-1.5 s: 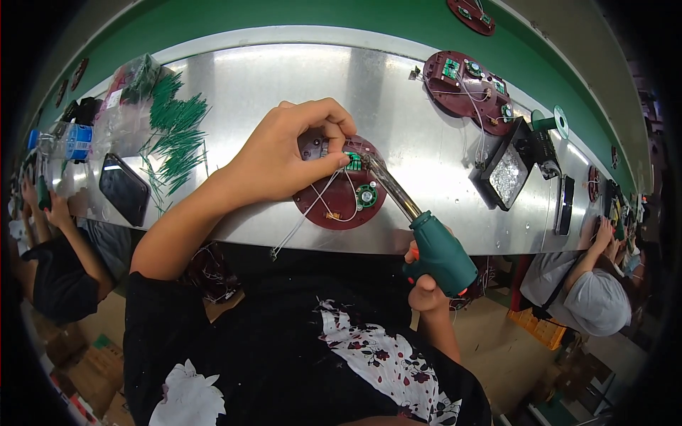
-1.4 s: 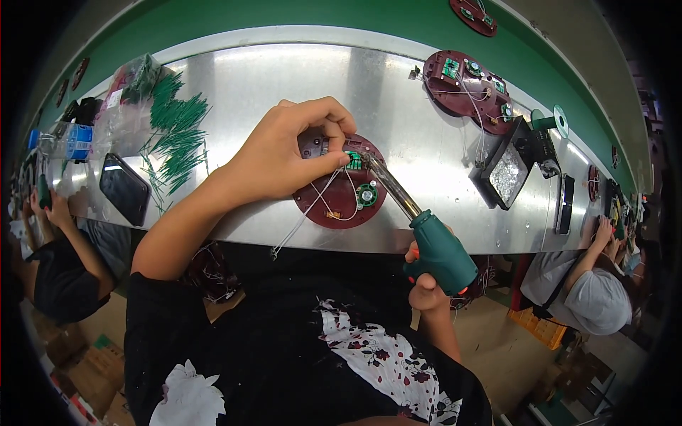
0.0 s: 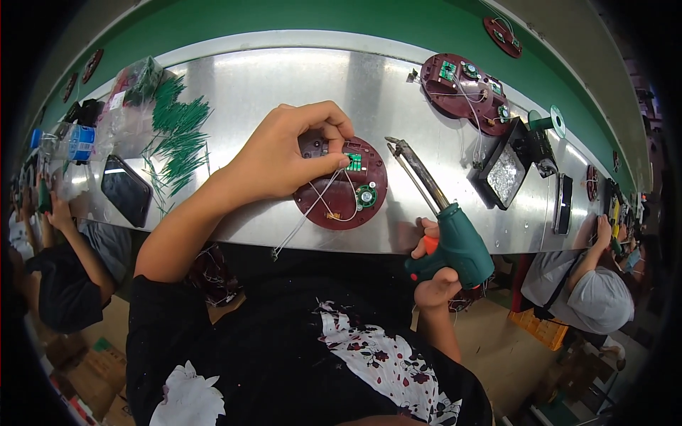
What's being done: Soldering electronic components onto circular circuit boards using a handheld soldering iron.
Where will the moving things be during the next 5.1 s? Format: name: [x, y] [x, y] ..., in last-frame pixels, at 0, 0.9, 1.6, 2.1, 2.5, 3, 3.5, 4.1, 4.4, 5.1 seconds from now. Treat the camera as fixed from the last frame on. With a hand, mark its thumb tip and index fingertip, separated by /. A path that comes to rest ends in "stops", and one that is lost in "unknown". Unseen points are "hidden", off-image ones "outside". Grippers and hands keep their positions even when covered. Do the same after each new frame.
green soldering gun: [461, 242] [465, 236] [475, 226] [466, 208] [463, 207] [468, 248] [449, 250] stops
maroon round circuit board assembly: [340, 182] [340, 183] [340, 183] [341, 183] [334, 187] [332, 196] stops
left hand: [342, 161]/[346, 139] [340, 147]/[339, 129] [343, 157]/[352, 133] [351, 154]/[354, 137] [353, 159]/[346, 155] [349, 175]/[336, 175] stops
right hand: [452, 281]/[427, 223] [459, 272]/[432, 219] [475, 260]/[441, 214] [464, 247]/[422, 195] [474, 248]/[417, 196] [462, 287]/[439, 222] [441, 283]/[423, 238] [437, 280]/[420, 244] [433, 280]/[421, 240] [442, 280]/[426, 233]

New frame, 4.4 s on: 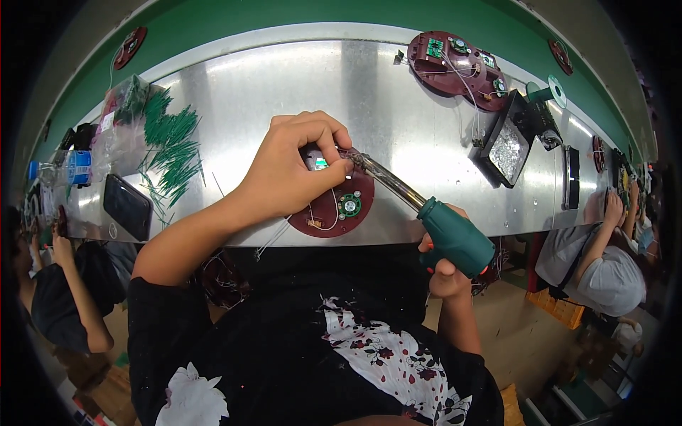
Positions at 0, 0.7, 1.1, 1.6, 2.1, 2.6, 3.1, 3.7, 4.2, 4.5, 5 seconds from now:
green soldering gun: [452, 234] [455, 234] [456, 233] [464, 229] [459, 236] [474, 229] [470, 230] [475, 228] [488, 228] stops
maroon round circuit board assembly: [329, 192] [328, 192] [327, 192] [324, 194] [323, 196] [324, 197] [324, 197] [321, 193] [307, 140] outside outside
maroon round circuit board assembly: [130, 48] [130, 48] [130, 48] [130, 48] [130, 48] [130, 48] [130, 48] [130, 48] [130, 48] [200, 9] outside
right hand: [440, 268]/[426, 227] [449, 267]/[430, 219] [443, 268]/[428, 226] [460, 272]/[438, 215] [450, 269]/[435, 215] [468, 274]/[439, 215] [463, 271]/[437, 220] [470, 270]/[437, 219] [487, 268]/[452, 214] [485, 266]/[452, 211] [486, 261]/[456, 207]

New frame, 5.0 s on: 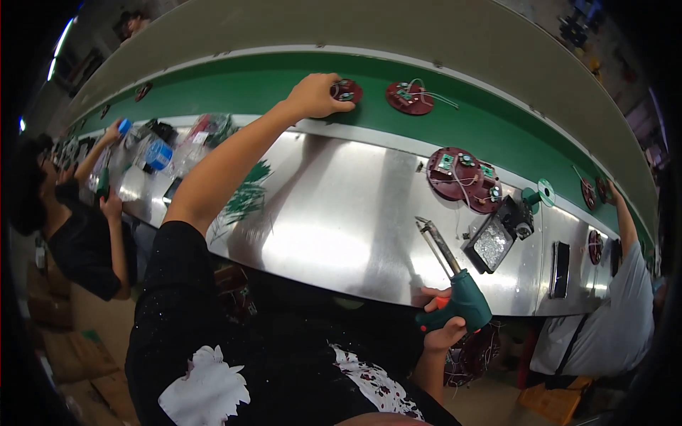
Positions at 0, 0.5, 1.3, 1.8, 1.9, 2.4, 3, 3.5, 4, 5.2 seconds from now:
green soldering gun: [468, 298] [478, 294] [470, 287] [471, 289] [470, 289] [468, 293] [442, 308] [434, 310] [441, 309] [458, 311]
maroon round circuit board assembly: [342, 93] [346, 239] [349, 250] stops
left hand: [351, 111]/[338, 82] [353, 262]/[343, 218] [294, 212]/[285, 210] [286, 214]/[278, 212] [291, 215]/[283, 213] [340, 191]/[335, 181] [356, 229]/[357, 220] [356, 234]/[371, 218] [357, 233]/[372, 218] [347, 223]/[352, 215]
right hand: [461, 325]/[445, 286] [475, 323]/[452, 287] [470, 317]/[453, 279] [467, 316]/[452, 280] [467, 317]/[452, 280] [460, 321]/[448, 283] [424, 335]/[422, 297] [416, 324]/[410, 316] [423, 326]/[414, 313] [446, 344]/[428, 302]

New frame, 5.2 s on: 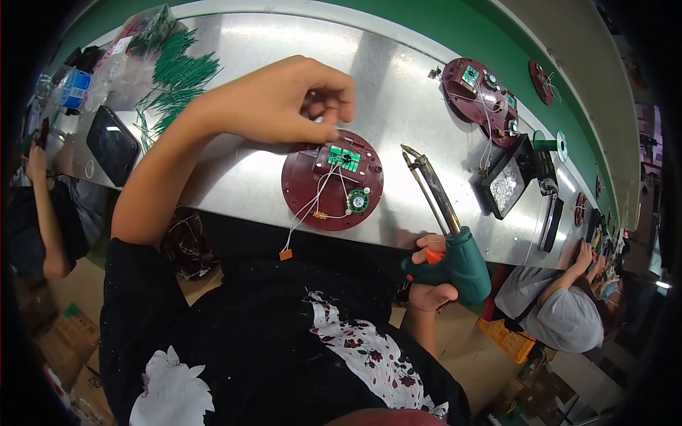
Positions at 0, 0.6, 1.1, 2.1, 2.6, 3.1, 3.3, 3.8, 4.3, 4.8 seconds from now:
green soldering gun: [466, 262] [474, 263] [479, 265] [450, 258] [448, 257] [449, 256] [450, 256] [484, 261] [487, 256] [494, 250]
maroon round circuit board assembly: [331, 180] [333, 181] [336, 190] [330, 193] [330, 192] [328, 192] [327, 192] [327, 193] [325, 191] [318, 185]
left hand: [335, 138]/[340, 126] [374, 151]/[368, 147] [362, 167]/[354, 161] [356, 170]/[347, 163] [359, 169]/[348, 163] [357, 167]/[348, 162] [358, 169]/[348, 164] [357, 167]/[347, 162] [358, 169]/[349, 162] [344, 195]/[375, 153]
right hand: [453, 305]/[426, 241] [461, 306]/[438, 238] [467, 307]/[449, 237] [435, 283]/[419, 251] [436, 281]/[419, 253] [435, 280]/[419, 251] [435, 279]/[419, 252] [476, 304]/[445, 242] [479, 296]/[448, 235] [487, 292]/[457, 233]

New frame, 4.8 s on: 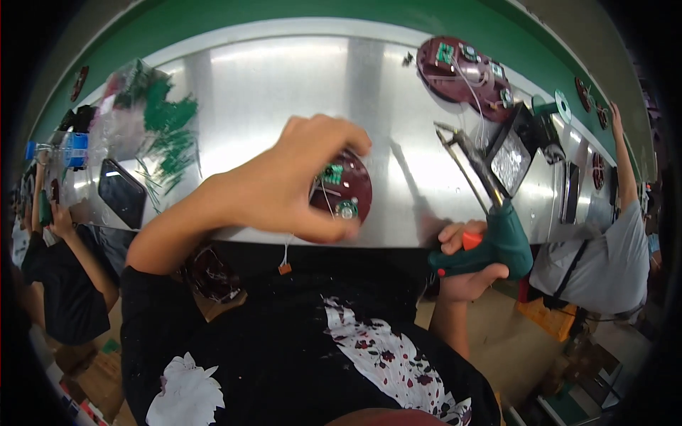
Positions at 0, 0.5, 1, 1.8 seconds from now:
green soldering gun: [507, 236] [504, 238] [502, 232] [483, 236]
maroon round circuit board assembly: [328, 196] [306, 14] outside outside
left hand: [340, 204]/[362, 158] [306, 75]/[295, 2] [306, 66]/[305, 42] outside
right hand: [505, 282]/[467, 223] [503, 274]/[470, 222] [499, 269]/[467, 217] [480, 271]/[451, 214]

